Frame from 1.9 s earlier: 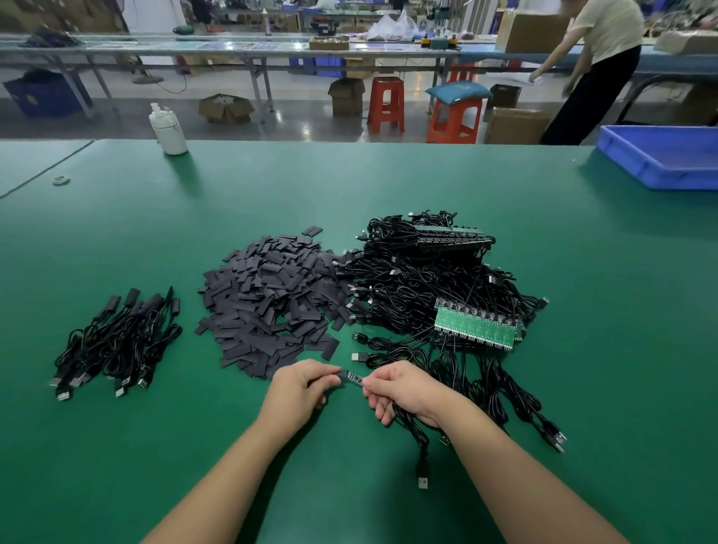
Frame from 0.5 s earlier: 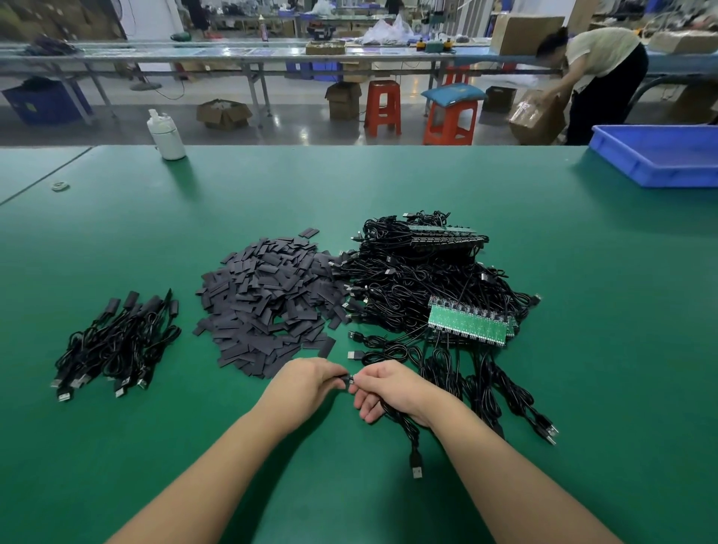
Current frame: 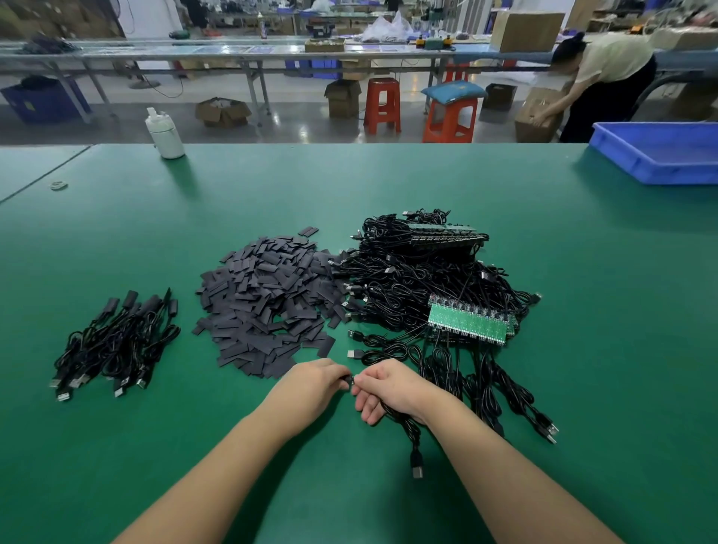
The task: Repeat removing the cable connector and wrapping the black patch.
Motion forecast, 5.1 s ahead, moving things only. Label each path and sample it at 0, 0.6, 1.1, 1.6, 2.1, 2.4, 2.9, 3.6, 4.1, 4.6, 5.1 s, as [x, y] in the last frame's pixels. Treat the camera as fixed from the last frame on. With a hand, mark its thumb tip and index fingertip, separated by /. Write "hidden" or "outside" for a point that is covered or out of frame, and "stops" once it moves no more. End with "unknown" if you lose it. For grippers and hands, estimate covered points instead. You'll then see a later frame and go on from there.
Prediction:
black USB cable with small circuit board: [405, 424] [395, 418] [395, 419] [392, 416] [386, 412] [356, 391] [157, 364] [159, 364] [164, 352] [168, 340] [159, 342]
flat black sleeve: [346, 379] [350, 378] [354, 378] [348, 374] [337, 362] [308, 350] [158, 308] stops
left hand: [347, 377]/[351, 371] [346, 373]/[353, 369] [351, 376]/[356, 371] [338, 363]/[342, 356] [356, 362]/[363, 366] [324, 348]/[337, 349] [170, 317]/[167, 314] [160, 312]/[136, 309] [159, 359]/[178, 323] [143, 335]/[177, 303] [173, 344]/[180, 314]
right hand: [355, 377]/[354, 397] [358, 380]/[349, 390] [359, 379]/[351, 390] [358, 374]/[349, 385] [355, 373]/[345, 376] [357, 365]/[349, 367] [363, 375]/[354, 379] [359, 374]/[353, 384] stops

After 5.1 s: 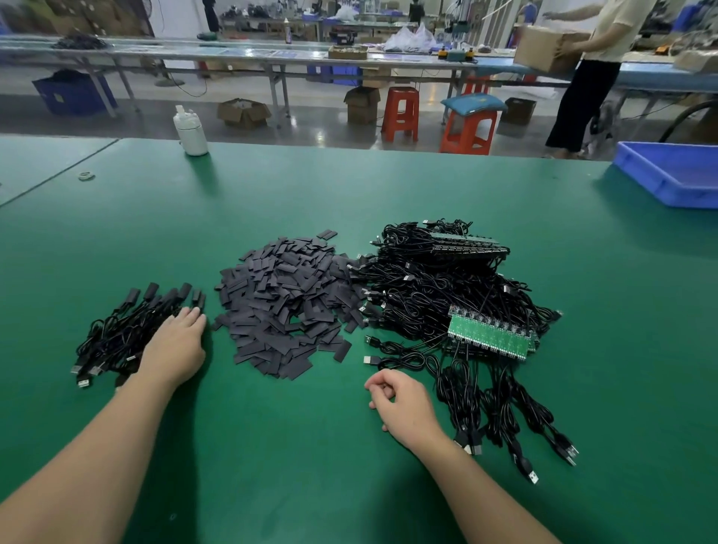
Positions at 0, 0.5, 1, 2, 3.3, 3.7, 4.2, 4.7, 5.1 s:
black USB cable with small circuit board: hidden hidden [457, 367] [456, 374] [399, 402] [398, 417] [399, 414] [403, 416] [403, 389]
flat black sleeve: hidden hidden hidden hidden [339, 347] [348, 352] [359, 369] [363, 370] [347, 368]
green circuit board panel with cables: [489, 333] [489, 333] [472, 327] [473, 322] [507, 339] stops
left hand: [191, 338]/[199, 309] [261, 303]/[265, 285] [462, 338]/[454, 333] [456, 332]/[450, 344] [343, 351]/[326, 356] [335, 359]/[335, 358] [348, 365]/[363, 369] [364, 373]/[366, 360] [342, 373]/[344, 365]
right hand: [374, 386]/[366, 391] [375, 380]/[367, 386] [471, 325]/[470, 308] [460, 323]/[468, 335] [383, 364]/[372, 370] [375, 379]/[367, 389] [372, 364]/[365, 374] [372, 370]/[368, 386] [388, 361]/[393, 377]

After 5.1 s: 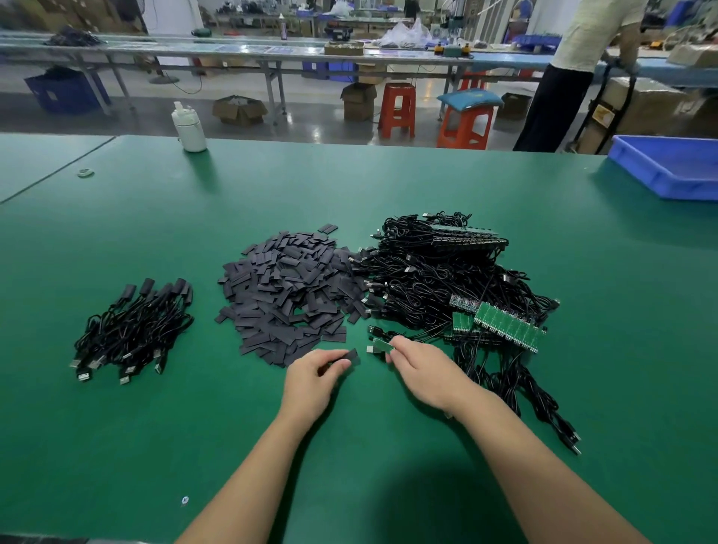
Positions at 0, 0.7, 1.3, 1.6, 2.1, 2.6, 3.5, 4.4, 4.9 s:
black USB cable with small circuit board: [406, 376] [419, 401] [420, 401] [421, 403] [420, 403] [420, 402] [420, 402] [413, 409] [411, 410]
flat black sleeve: [351, 357] [356, 365] [363, 372] [364, 375] [368, 372] [368, 369] [377, 372] [369, 375] [365, 382]
left hand: [346, 362]/[348, 354] [349, 371]/[355, 363] [359, 375]/[364, 368] [360, 377]/[364, 367] [353, 382]/[367, 367] [360, 373]/[369, 363] [376, 373]/[377, 363] [369, 379]/[370, 367] [366, 383]/[370, 377]
right hand: [392, 349]/[397, 365] [387, 368]/[394, 386] [384, 371]/[390, 393] [385, 372]/[391, 393] [387, 370]/[393, 390] [389, 367]/[393, 387] [388, 367]/[392, 388] [378, 380]/[379, 387] [377, 376]/[375, 396]

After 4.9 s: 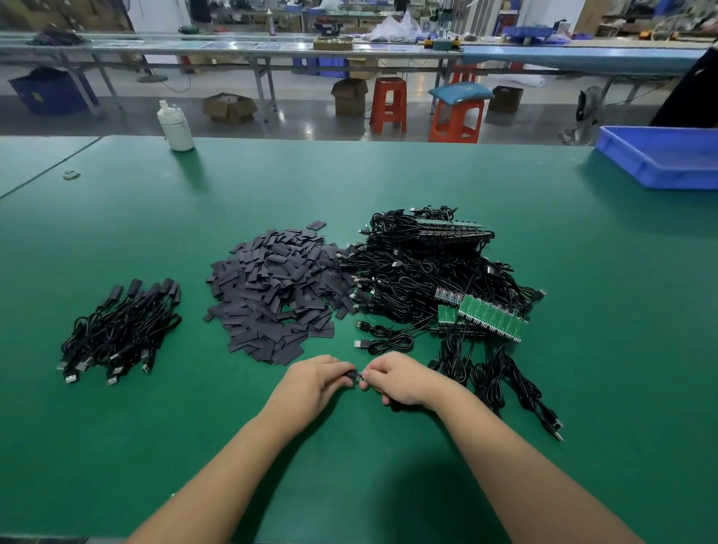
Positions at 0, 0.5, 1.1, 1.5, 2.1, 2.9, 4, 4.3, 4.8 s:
left hand: [352, 377]/[356, 371] [354, 378]/[358, 370] [352, 375]/[356, 365] [347, 377]/[352, 367] [359, 383]/[364, 374] [363, 386]/[368, 380] [360, 382]/[363, 375] [358, 379]/[360, 376] [356, 378]/[354, 376]

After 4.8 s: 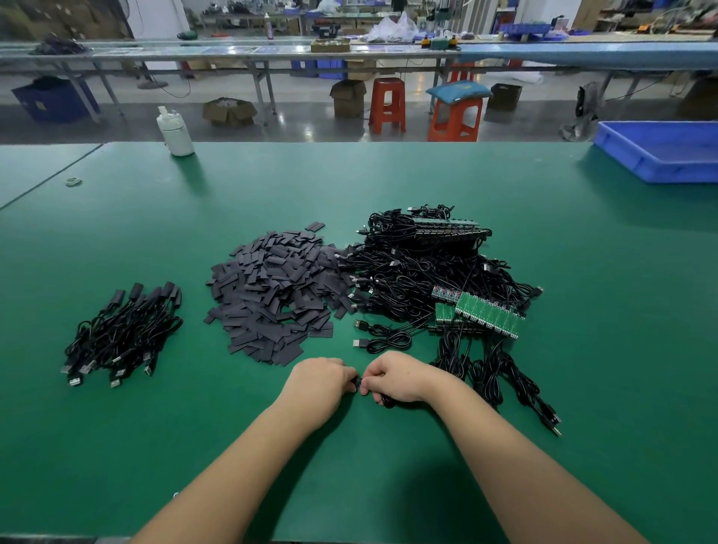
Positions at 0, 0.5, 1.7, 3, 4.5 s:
black USB cable with small circuit board: [388, 400] [388, 399] [375, 370] [369, 384] [377, 397]
flat black sleeve: [356, 381] [354, 379] [362, 353] [344, 348] [345, 363]
left hand: [355, 376]/[353, 375] [348, 378]/[356, 374] [351, 351]/[353, 348] [331, 344]/[331, 346] [349, 352]/[338, 366]
right hand: [364, 381]/[363, 395] [363, 379]/[362, 394] [358, 359]/[356, 354] [363, 363]/[355, 359] [355, 373]/[359, 370]

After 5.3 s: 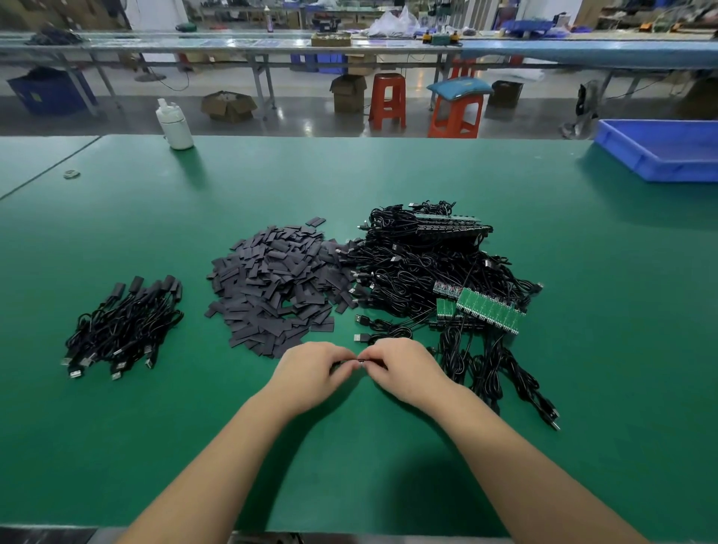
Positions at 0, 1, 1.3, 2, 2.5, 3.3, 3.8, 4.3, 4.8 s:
black USB cable with small circuit board: [387, 372] [411, 358] [412, 361] [391, 368] [393, 374] [393, 378] [399, 378] stops
flat black sleeve: [357, 361] [342, 359] [339, 359] [324, 374] [331, 370] [333, 375] [346, 380] [348, 376] [350, 374]
left hand: [356, 357]/[357, 354] [356, 363]/[354, 367] [353, 355]/[352, 362] [319, 373]/[326, 366] [324, 372]/[328, 364] [331, 373]/[337, 362] [348, 379]/[355, 367] stops
right hand: [363, 358]/[353, 356] [355, 368]/[359, 371] [359, 365]/[355, 371] [355, 366]/[353, 380] [357, 373]/[354, 386] [356, 377]/[356, 391] [355, 376]/[356, 391] [359, 372]/[357, 390] [359, 369]/[358, 390]

